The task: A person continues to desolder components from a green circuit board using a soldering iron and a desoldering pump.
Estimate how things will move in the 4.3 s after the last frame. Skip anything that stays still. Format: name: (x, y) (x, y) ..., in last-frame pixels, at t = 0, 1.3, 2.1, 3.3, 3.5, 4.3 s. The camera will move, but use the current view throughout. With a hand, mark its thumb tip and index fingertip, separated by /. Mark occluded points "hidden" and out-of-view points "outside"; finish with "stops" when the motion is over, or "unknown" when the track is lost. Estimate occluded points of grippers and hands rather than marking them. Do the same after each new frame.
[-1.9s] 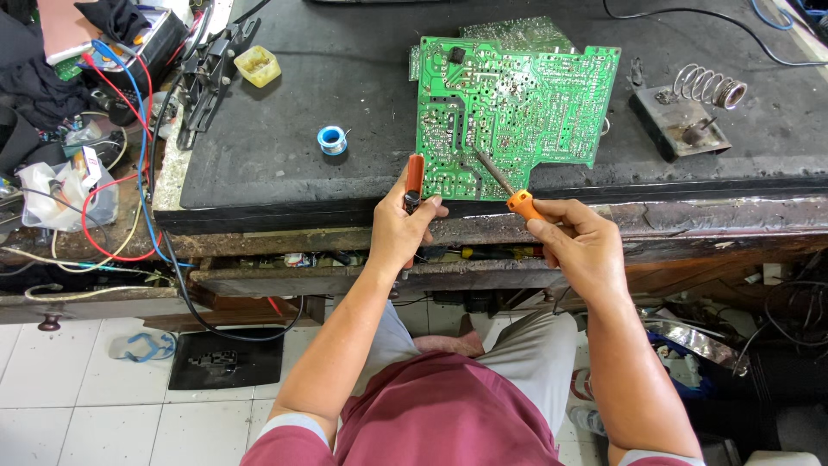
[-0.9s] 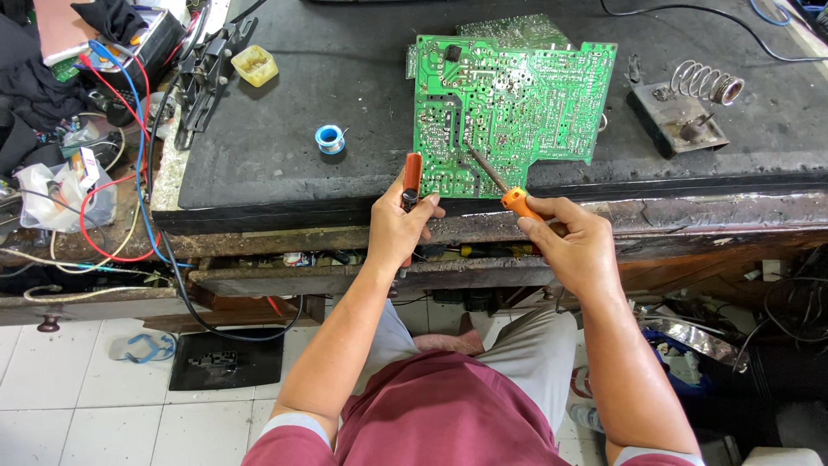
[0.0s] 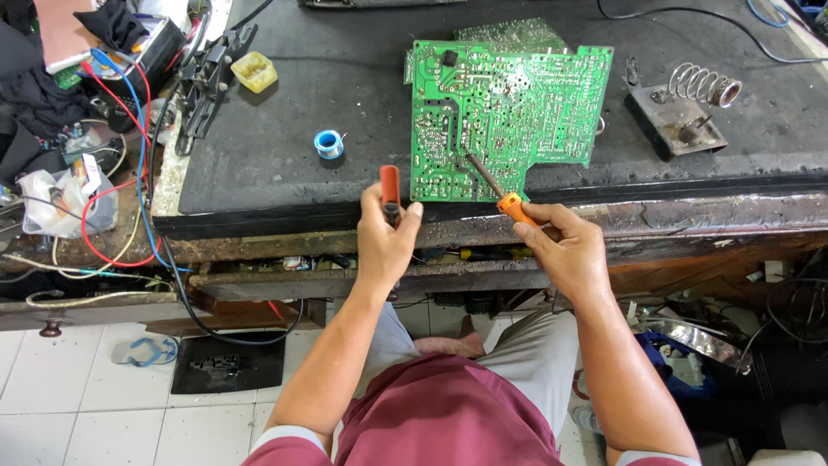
red and black desoldering pump: (392, 215) (420, 123) (439, 132) (394, 204) stops
left hand: (414, 206)/(393, 184) (445, 121)/(447, 101) (462, 129)/(467, 114) (419, 203)/(404, 187) (422, 205)/(408, 188) (422, 203)/(411, 185)

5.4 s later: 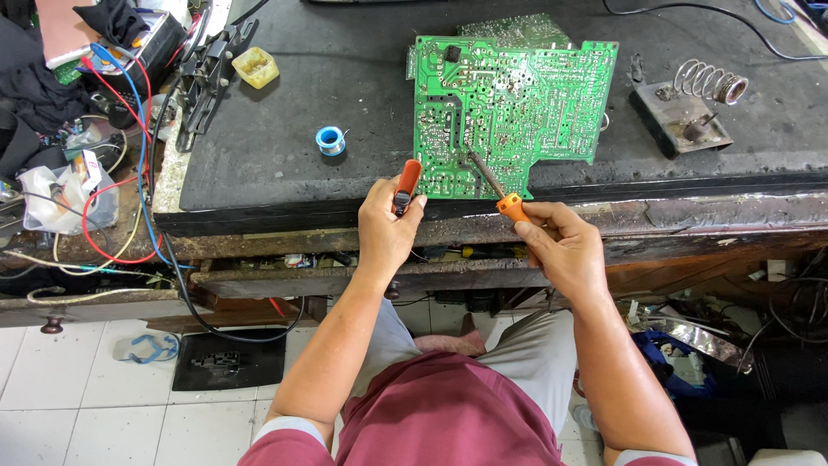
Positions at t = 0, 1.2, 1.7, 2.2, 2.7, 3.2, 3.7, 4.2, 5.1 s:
orange-handled soldering iron: (511, 206) (508, 206) (509, 207) (542, 190) (509, 219) (482, 250) (497, 234) (582, 181) (555, 191)
red and black desoldering pump: (401, 205) (451, 107) (488, 141) (422, 222) (393, 202) (402, 218) (372, 198) (403, 194) (387, 169)
left hand: (423, 200)/(411, 181) (474, 116)/(475, 92) (512, 143)/(518, 123) (412, 210)/(441, 246) (353, 174)/(376, 172) (369, 187)/(391, 186) (402, 188)/(383, 175) (425, 203)/(410, 176) (414, 178)/(411, 149)
right hand: (521, 223)/(525, 206) (518, 224)/(519, 211) (519, 224)/(523, 208) (550, 212)/(555, 195) (480, 252)/(487, 241) (454, 285)/(462, 271) (482, 258)/(493, 246) (576, 211)/(596, 196) (581, 210)/(583, 197)

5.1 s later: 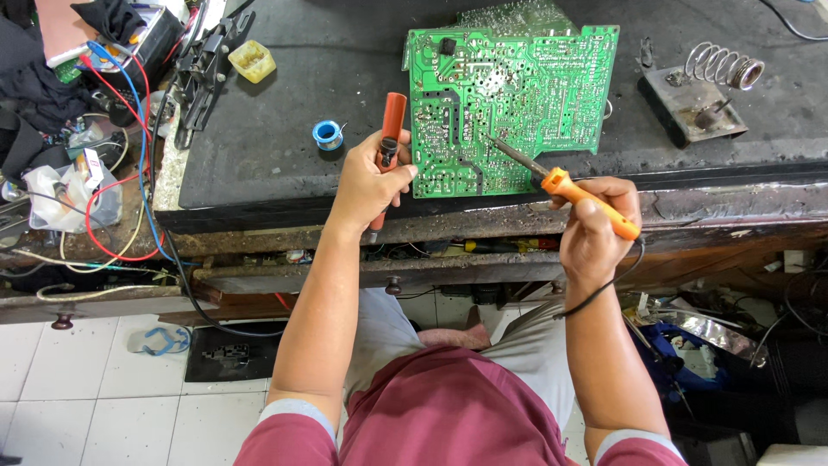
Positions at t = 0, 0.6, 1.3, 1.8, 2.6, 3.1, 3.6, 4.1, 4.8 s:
orange-handled soldering iron: (559, 183) (537, 181) (533, 181) (531, 183) stops
red and black desoldering pump: (386, 162) (389, 164) (390, 164) (392, 162) (381, 127) (428, 99) (448, 105) (402, 161) (379, 177)
left hand: (413, 171)/(410, 141) (412, 175)/(411, 142) (411, 175)/(411, 142) (411, 176)/(411, 143) (410, 137)/(409, 108) (455, 106)/(456, 93) (473, 110)/(472, 98) (433, 180)/(449, 176) (406, 172)/(396, 162)
right hand: (586, 201)/(588, 188) (554, 203)/(567, 189) (552, 201)/(565, 189) (545, 203)/(560, 189) (543, 206)/(558, 189) (545, 207)/(555, 192) (545, 206)/(556, 191) (554, 211)/(563, 197) (549, 209)/(562, 194)

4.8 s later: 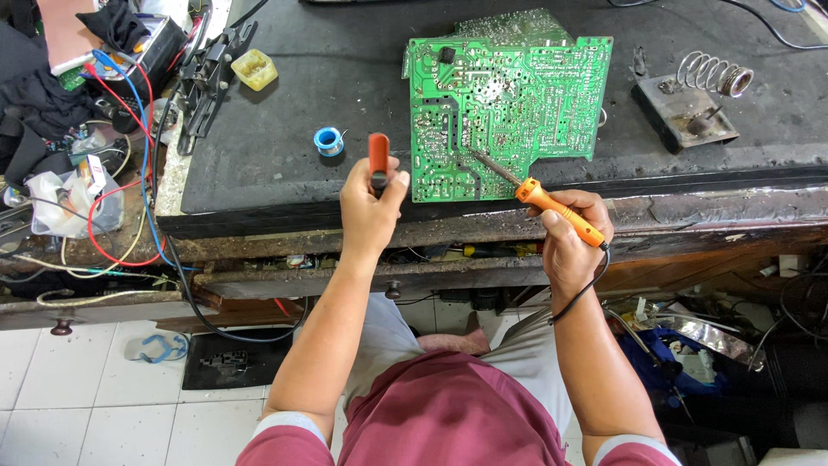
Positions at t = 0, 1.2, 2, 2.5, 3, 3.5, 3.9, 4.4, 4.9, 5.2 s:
orange-handled soldering iron: (530, 193) (529, 188) (526, 190) (525, 191) (543, 192) (533, 192) (531, 182) (519, 173) (524, 163) (524, 155)
red and black desoldering pump: (379, 181) (398, 190) (417, 122) (442, 121) (446, 184) (383, 221) (383, 195) (372, 144) (358, 137) (349, 132)
left hand: (406, 177)/(396, 167) (417, 190)/(412, 164) (447, 127)/(447, 115) (466, 123)/(468, 110) (474, 181)/(480, 152) (388, 204)/(408, 222) (411, 194)/(396, 180) (387, 150)/(368, 114) (383, 102)/(366, 60) (422, 144)/(406, 119)
right hand: (546, 213)/(559, 199) (546, 208)/(558, 192) (542, 210)/(553, 197) (545, 211)/(560, 196) (565, 211)/(572, 199) (552, 213)/(563, 201) (547, 203)/(562, 192) (532, 197)/(549, 182) (495, 212)/(517, 183) (482, 207)/(511, 169)

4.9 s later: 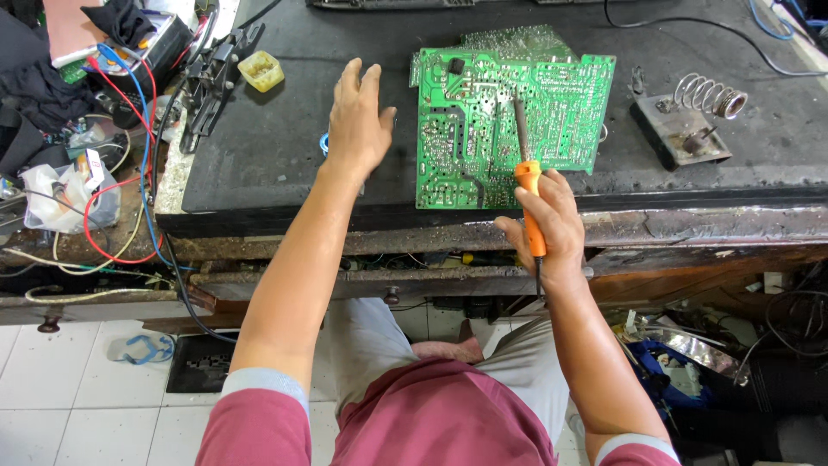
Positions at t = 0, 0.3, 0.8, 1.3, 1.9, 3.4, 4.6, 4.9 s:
orange-handled soldering iron: (528, 175) (528, 167) (534, 163) (548, 162) (543, 166) (539, 196) (531, 201) (544, 208)
left hand: (389, 110)/(374, 69) (429, 152)/(413, 128) (425, 149)/(434, 109) (462, 161)/(449, 86) (440, 153)/(449, 96) (458, 158)/(452, 98) (455, 165)/(451, 111) (456, 160)/(452, 103)
right hand: (498, 222)/(521, 194) (485, 216)/(516, 180) (491, 210)/(521, 177) (505, 212)/(540, 179) (500, 215)/(534, 178) (556, 221)/(564, 204) (547, 227)/(557, 210) (564, 233)/(569, 215)

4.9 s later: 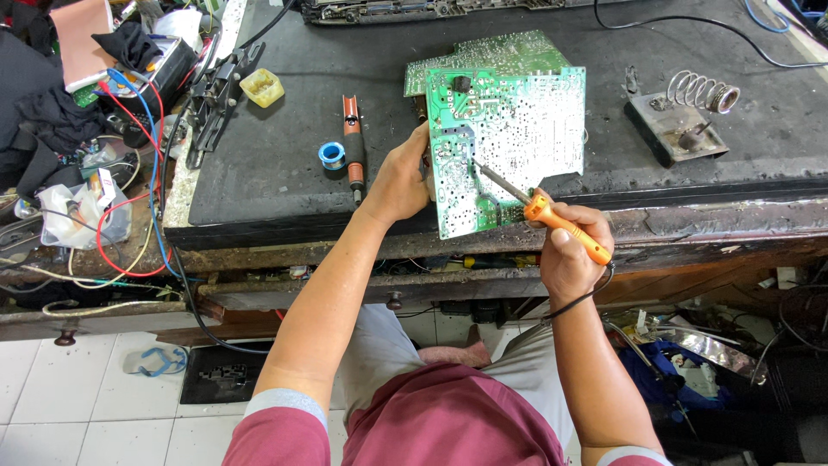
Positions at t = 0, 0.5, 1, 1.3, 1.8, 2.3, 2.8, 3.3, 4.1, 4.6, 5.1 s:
orange-handled soldering iron: (540, 208) (537, 216) (534, 213) (532, 213) (528, 194) (523, 169) (494, 192) (548, 166) (584, 187) (557, 209) (569, 187)
red and black desoldering pump: (353, 148) (353, 148) (353, 148) (353, 148) (353, 148) (353, 148) (353, 148) (353, 148) (353, 148) (360, 120) (400, 121)
large green circuit board: (505, 146) (504, 147) (504, 144) (502, 145) (503, 147) (498, 139) (489, 147) (496, 138) (494, 124) stops
small copper-wound transformer: hidden hidden hidden hidden hidden (340, 94) (309, 116) stops
left hand: (450, 164)/(443, 109) (451, 166)/(445, 112) (448, 162)/(433, 103) (448, 166)/(435, 108) (438, 155)/(443, 122) (347, 107)/(334, 80) (405, 131)/(390, 114) (407, 127)/(419, 109) (379, 164)/(353, 138) (364, 140)/(341, 131) (375, 155)/(369, 140)
right hand: (559, 233)/(565, 215) (558, 238)/(560, 223) (554, 235)/(558, 221) (552, 236)/(556, 220) (493, 245)/(528, 208) (491, 216)/(521, 184) (468, 234)/(489, 203) (513, 207)/(553, 179) (556, 225)/(590, 200) (560, 234)/(574, 218) (575, 206)/(591, 195)

